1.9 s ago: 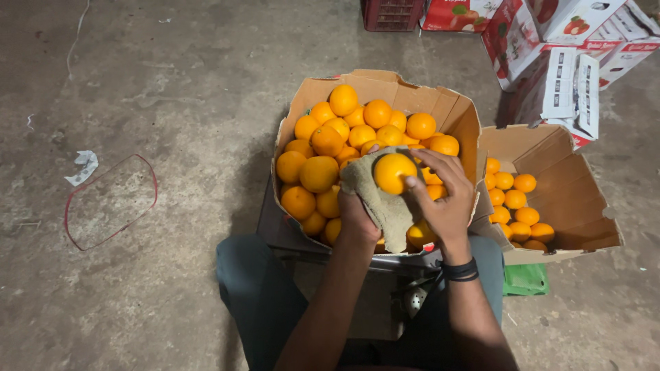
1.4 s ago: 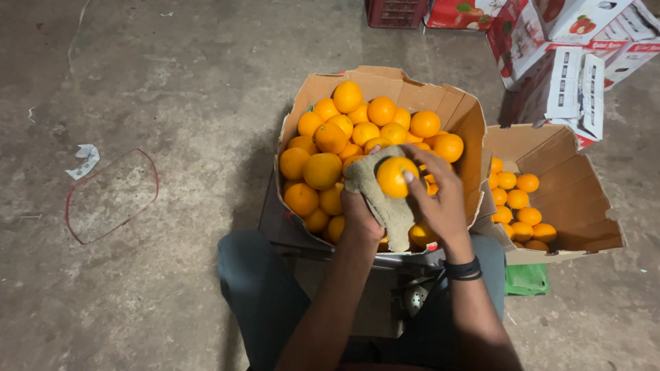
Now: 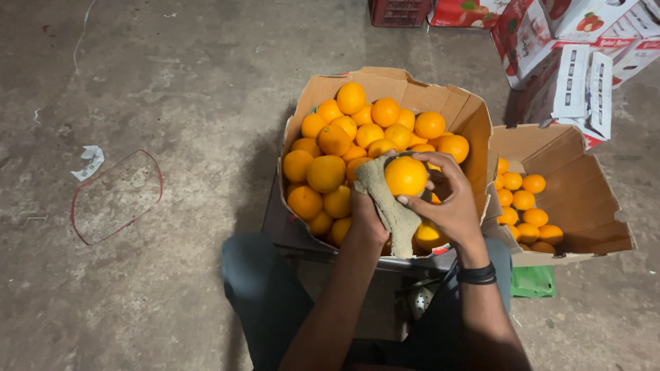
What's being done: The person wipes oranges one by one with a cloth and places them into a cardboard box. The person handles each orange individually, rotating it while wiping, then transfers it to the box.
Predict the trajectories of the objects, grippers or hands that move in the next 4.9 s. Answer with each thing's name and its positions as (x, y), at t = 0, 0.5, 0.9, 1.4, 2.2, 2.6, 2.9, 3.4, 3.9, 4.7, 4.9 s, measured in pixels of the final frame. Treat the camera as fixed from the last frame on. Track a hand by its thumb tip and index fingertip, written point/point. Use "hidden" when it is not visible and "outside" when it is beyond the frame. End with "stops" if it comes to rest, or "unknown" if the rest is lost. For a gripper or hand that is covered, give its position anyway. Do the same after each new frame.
grey-green cloth: (386, 202) (385, 197) (389, 203) (387, 193) (384, 191) (378, 189) (378, 185) (380, 184) (379, 185) (393, 178) (393, 179)
yellowish orange: (405, 176) (407, 176) (408, 176) (408, 159) (398, 167) (395, 178) (399, 167) (402, 167) (402, 175) (583, 192) hidden
left hand: (373, 161)/(393, 155) (366, 162)/(388, 154) (371, 167)/(392, 160) (363, 163)/(390, 151) (364, 158)/(392, 147) (358, 164)/(381, 152) (356, 163)/(383, 146) (356, 164)/(384, 149) (353, 170)/(381, 154) (358, 167)/(386, 153) (359, 167)/(388, 152)
right hand: (400, 200)/(413, 159) (399, 195)/(412, 158) (403, 188)/(419, 146) (404, 184)/(416, 152) (396, 191)/(409, 153) (391, 198)/(400, 158) (391, 195)/(405, 152) (392, 191)/(410, 154) (415, 176)/(418, 158) (589, 175)/(541, 141) (536, 141)/(510, 121)

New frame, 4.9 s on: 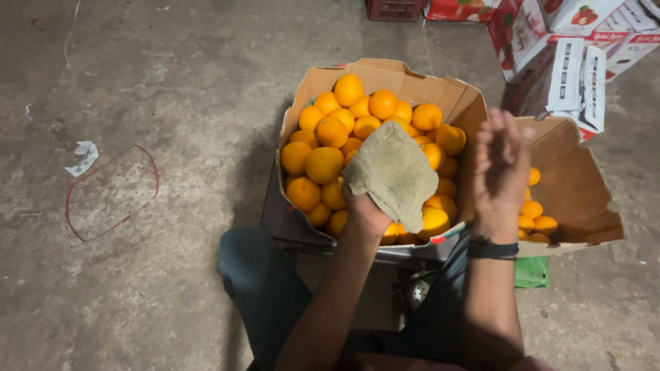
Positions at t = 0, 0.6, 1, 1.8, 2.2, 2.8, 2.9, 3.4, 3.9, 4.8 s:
grey-green cloth: (391, 172) (402, 163) (382, 176) (387, 182) (385, 182) (379, 182) (377, 183) (366, 174) stops
yellowish orange: (325, 165) (321, 165) (408, 155) (399, 159) (399, 162) (393, 169) (392, 167) (387, 175) (385, 180) (392, 175)
left hand: (356, 160)/(385, 146) (343, 167)/(375, 151) (358, 158)/(388, 138) (367, 154)/(392, 139) (362, 157)/(386, 142) (358, 161)/(380, 145) (355, 160)/(378, 145) (342, 163)/(369, 145) (352, 161)/(381, 150) (353, 160)/(378, 145)
right hand: (533, 133)/(507, 113) (331, 183)/(306, 152) (408, 180)/(411, 136) (398, 184)/(409, 142) (408, 166)/(411, 147) (402, 168)/(410, 148) (402, 171)/(411, 147) (399, 185)/(395, 155) (393, 189)/(394, 161) (405, 169)/(400, 150)

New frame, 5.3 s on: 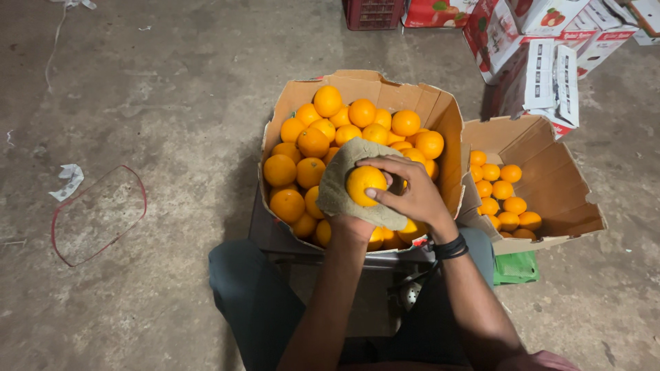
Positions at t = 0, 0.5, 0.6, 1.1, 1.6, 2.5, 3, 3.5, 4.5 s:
yellowish orange: (366, 185) (365, 173) (364, 179) (369, 161) (369, 168) (366, 179) (368, 156) (370, 171) (367, 169)
left hand: (335, 163)/(364, 161) (326, 168)/(348, 150) (329, 170)/(349, 153) (330, 165)/(352, 145) (333, 165)/(356, 148) (333, 164)/(356, 150) (333, 161)/(353, 141) (338, 158)/(362, 145) (335, 164)/(359, 147)
right hand: (369, 193)/(362, 164) (365, 189)/(370, 155) (361, 200)/(365, 160) (367, 179)/(376, 142) (368, 174)/(375, 148) (369, 189)/(372, 163) (373, 180)/(382, 144) (386, 163)/(383, 151) (362, 192)/(366, 156)

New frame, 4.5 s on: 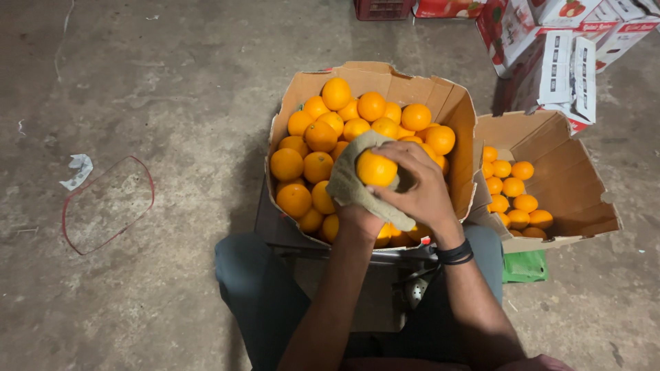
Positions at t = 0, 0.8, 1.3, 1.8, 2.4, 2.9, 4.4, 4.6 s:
yellowish orange: (376, 167) (375, 176) (374, 163) (378, 161) (380, 173) (377, 181) (381, 184) (378, 172)
right hand: (371, 191)/(375, 154) (373, 195)/(378, 156) (373, 189)/(382, 145) (374, 186)/(388, 142) (394, 174)/(392, 147) (377, 189)/(378, 157) (383, 205)/(385, 162) (391, 183)/(399, 145)

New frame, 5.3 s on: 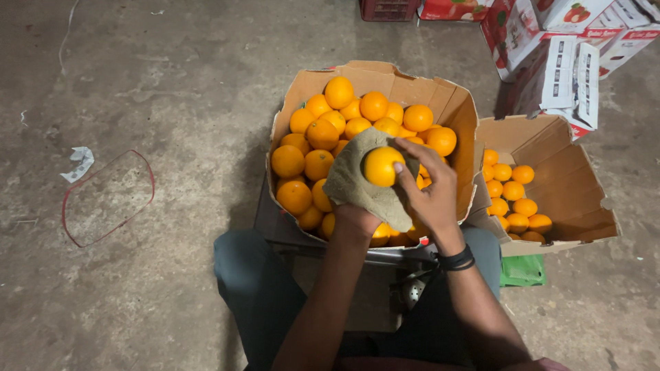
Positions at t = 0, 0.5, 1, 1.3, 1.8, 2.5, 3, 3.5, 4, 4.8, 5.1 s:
grey-green cloth: (362, 181) (361, 183) (361, 185) (363, 180) (368, 177) (370, 181) (367, 178) (367, 176) (372, 172) (388, 188) (388, 188)
yellowish orange: (384, 166) (380, 171) (382, 181) (387, 166) (392, 158) (385, 161) (389, 156) (395, 180) (545, 147) hidden hidden
left hand: (342, 160)/(370, 144) (345, 159)/(369, 144) (349, 160)/(380, 148) (342, 160)/(370, 143) (338, 159)/(370, 141) (347, 158)/(373, 141) (354, 155)/(374, 139) (345, 162)/(371, 148) (345, 167)/(365, 151) (354, 172)/(382, 160) (357, 172)/(385, 159)
right hand: (391, 173)/(396, 142) (375, 178)/(386, 149) (380, 179)/(383, 160) (378, 175)/(391, 144) (397, 156)/(407, 134) (395, 166)/(403, 142) (382, 176)/(402, 143) (399, 183)/(397, 163) (562, 154)/(542, 156) (385, 101)/(378, 82) (378, 124)/(364, 97)

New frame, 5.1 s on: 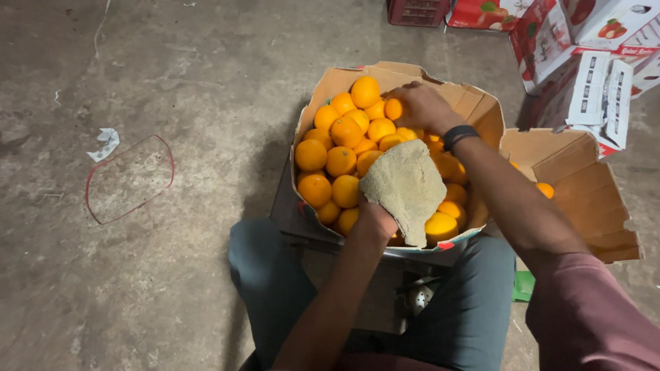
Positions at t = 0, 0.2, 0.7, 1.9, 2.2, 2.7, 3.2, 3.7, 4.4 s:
grey-green cloth: (403, 188) (401, 188) (389, 190) (393, 189) (388, 189) (392, 188) (391, 185) (385, 187) (393, 185)
deep-coloured orange: (396, 108) (416, 108) (407, 172) (417, 168) (414, 183) (422, 162) (418, 162) (413, 175) (424, 162)
left hand: (373, 169)/(401, 159) (375, 165)/(402, 155) (369, 160)/(395, 148) (366, 167)/(400, 149) (363, 167)/(399, 152) (371, 160)/(404, 143) (370, 163)/(400, 147) stops
right hand: (397, 123)/(385, 96) (419, 125)/(408, 95) (408, 198)/(416, 155) (414, 194)/(421, 159) (416, 196)/(422, 156) (410, 186)/(421, 148) (411, 187)/(423, 147) (409, 193)/(420, 154) (416, 185)/(430, 149)

